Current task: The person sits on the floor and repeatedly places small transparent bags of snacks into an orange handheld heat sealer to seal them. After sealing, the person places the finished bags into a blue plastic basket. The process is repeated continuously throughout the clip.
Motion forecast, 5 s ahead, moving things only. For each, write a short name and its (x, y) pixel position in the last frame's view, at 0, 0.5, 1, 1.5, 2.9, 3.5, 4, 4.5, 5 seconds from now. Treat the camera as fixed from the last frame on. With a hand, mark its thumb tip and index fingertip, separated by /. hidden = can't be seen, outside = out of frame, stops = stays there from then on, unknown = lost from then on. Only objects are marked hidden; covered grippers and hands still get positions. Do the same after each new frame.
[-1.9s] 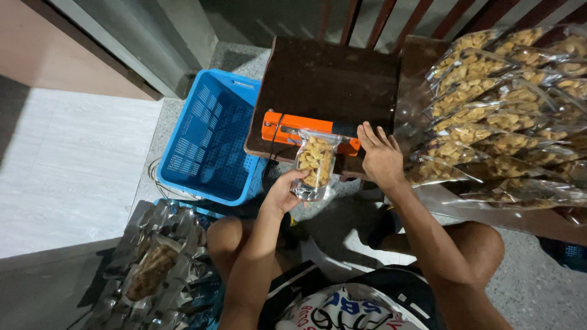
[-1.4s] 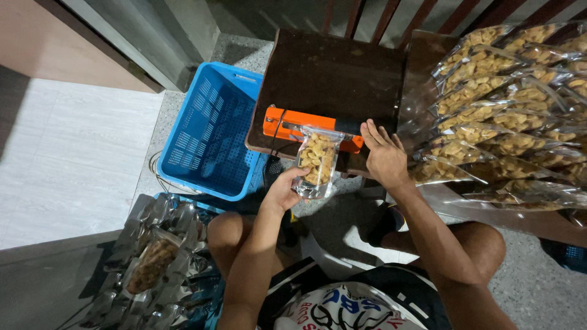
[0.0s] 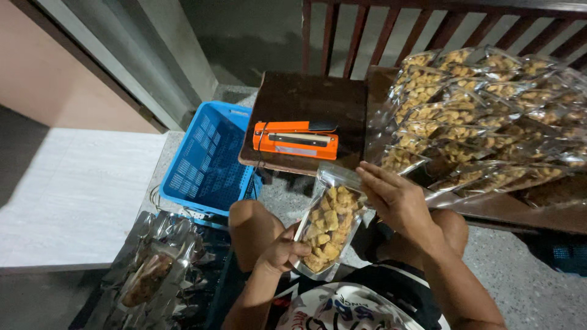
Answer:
clear bag of yellow snacks: (329, 225) (353, 240) (316, 190) (298, 164) (296, 166) (300, 182) (330, 211) (334, 222) (297, 202)
left hand: (306, 249)/(320, 219) (336, 271)/(351, 237) (305, 198)/(316, 189) (289, 168)/(300, 164) (283, 179)/(291, 171) (285, 199)/(292, 181) (316, 246)/(323, 208) (323, 254)/(331, 214) (283, 223)/(291, 199)
right hand: (365, 187)/(360, 168) (390, 206)/(391, 196) (379, 156)/(371, 134) (349, 146)/(337, 122) (354, 145)/(361, 129) (352, 146)/(349, 145) (357, 177)/(354, 161) (362, 183)/(364, 178) (345, 145)/(342, 142)

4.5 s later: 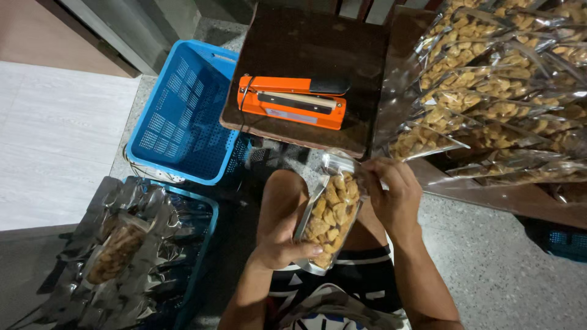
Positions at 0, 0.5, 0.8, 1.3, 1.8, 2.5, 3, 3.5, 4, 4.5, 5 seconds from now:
clear bag of yellow snacks: (331, 215) (290, 181) (283, 180) (289, 152) (291, 134) (287, 132) (287, 131) (286, 132) (293, 144) (319, 208) (311, 212)
left hand: (315, 252)/(329, 203) (273, 207)/(283, 178) (263, 208)/(267, 171) (279, 168)/(285, 161) (280, 144)/(293, 137) (276, 144)/(287, 135) (275, 144)/(286, 132) (274, 146)/(285, 132) (277, 163)/(286, 146) (288, 233)/(312, 205) (286, 235)/(308, 217)
right hand: (368, 171)/(372, 165) (349, 115)/(345, 111) (343, 116)/(340, 114) (356, 109)/(363, 95) (359, 113)/(347, 86) (353, 118)/(343, 96) (355, 117)/(344, 97) (355, 118)/(344, 98) (365, 121)/(346, 88) (361, 164)/(361, 148) (361, 172)/(359, 155)

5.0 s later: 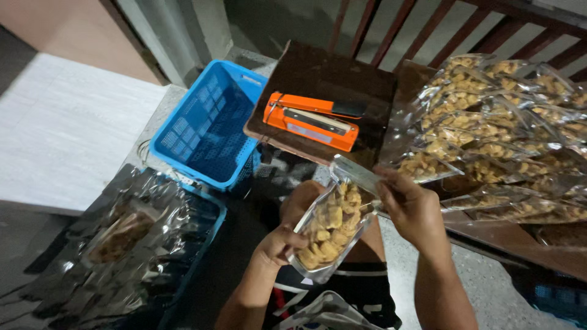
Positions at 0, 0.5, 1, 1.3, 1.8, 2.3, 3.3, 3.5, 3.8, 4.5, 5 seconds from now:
clear bag of yellow snacks: (334, 220) (265, 203) (220, 144) (232, 167) (229, 171) (237, 173) (232, 185) (233, 175) stops
clear bag of yellow snacks: hidden hidden hidden hidden hidden hidden hidden hidden (334, 179) (314, 163) (314, 160)
left hand: (302, 241)/(322, 228) (262, 194)/(265, 172) (219, 140)/(216, 147) (231, 167)/(231, 171) (225, 172)/(225, 175) (234, 174)/(236, 173) (227, 178)/(228, 180) (226, 168)/(226, 169) (304, 191)/(306, 157) (306, 158)/(308, 162) (307, 154)/(312, 154)
right hand: (382, 190)/(381, 175) (276, 190)/(265, 180) (340, 170)/(335, 154) (391, 196)/(386, 186) (321, 191)/(315, 180) (274, 168)/(271, 149) (470, 175)/(470, 163) (471, 184)/(467, 173) (380, 174)/(373, 172) (370, 143)/(364, 120) (368, 153)/(361, 128)

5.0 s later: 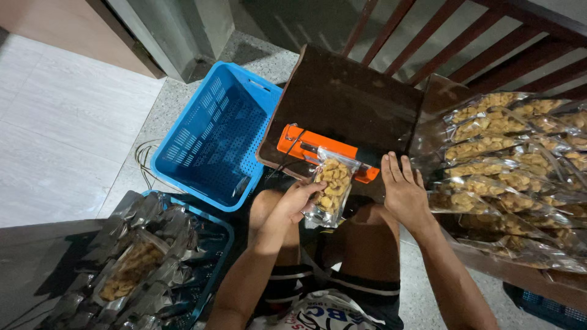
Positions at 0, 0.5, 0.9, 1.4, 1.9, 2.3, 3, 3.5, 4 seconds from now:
clear bag of yellow snacks: (331, 188) (331, 188) (331, 188) (331, 200) (343, 244) (335, 242) (314, 235) (334, 192) (332, 185)
left hand: (324, 182)/(329, 179) (325, 183)/(330, 182) (324, 184)/(329, 182) (319, 201)/(328, 199) (322, 248)/(339, 234) (319, 252)/(325, 224) (291, 239)/(310, 225) (327, 187)/(330, 186) (325, 182)/(330, 180)
right hand: (392, 185)/(386, 157) (395, 184)/(384, 159) (396, 184)/(383, 159) (398, 183)/(390, 154) (386, 220)/(390, 193) (379, 214)/(382, 188) (349, 194)/(347, 175) (393, 186)/(394, 151) (388, 184)/(387, 156)

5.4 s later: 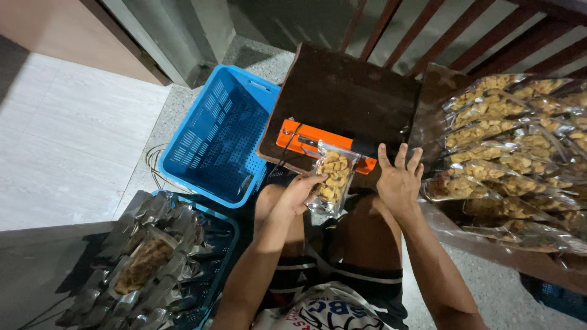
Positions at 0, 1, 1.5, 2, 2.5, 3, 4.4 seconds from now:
clear bag of yellow snacks: (331, 179) (335, 226) (221, 143) (248, 156) (248, 171) hidden hidden
clear bag of yellow snacks: (456, 188) (456, 188) (456, 188) (456, 188) (456, 188) (463, 186) (333, 174)
left hand: (324, 175)/(329, 174) (310, 238)/(313, 203) (208, 137)/(204, 134) (242, 152)/(240, 145) (252, 161)/(249, 159) (387, 177)/(390, 166) (333, 170)/(339, 169)
right hand: (388, 172)/(382, 145) (375, 196)/(367, 189) (240, 143)/(233, 124) (343, 200)/(335, 189) (348, 196)/(345, 185) (492, 187)/(487, 178) (389, 164)/(385, 137)

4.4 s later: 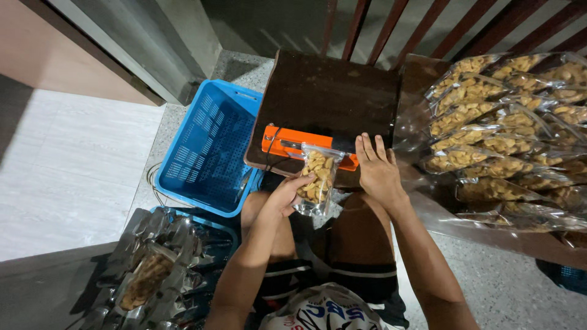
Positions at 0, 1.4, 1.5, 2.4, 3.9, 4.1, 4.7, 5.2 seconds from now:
clear bag of yellow snacks: (317, 179) (316, 181) (317, 188) (284, 191) (241, 177) hidden hidden hidden
clear bag of yellow snacks: (456, 159) (456, 159) (456, 159) hidden (454, 161) (452, 170) (326, 188) (317, 173)
left hand: (311, 176)/(320, 173) (313, 181)/(321, 179) (311, 189)/(319, 185) (258, 204)/(230, 157) (244, 149)/(240, 150) (285, 164)/(281, 157) (321, 191)/(325, 184) (310, 171)/(318, 167)
right hand: (367, 164)/(360, 138) (368, 165)/(358, 138) (370, 166)/(358, 138) (299, 180)/(291, 169) (470, 163)/(470, 139) (481, 161)/(465, 158) (372, 148)/(363, 121) (369, 161)/(360, 133)

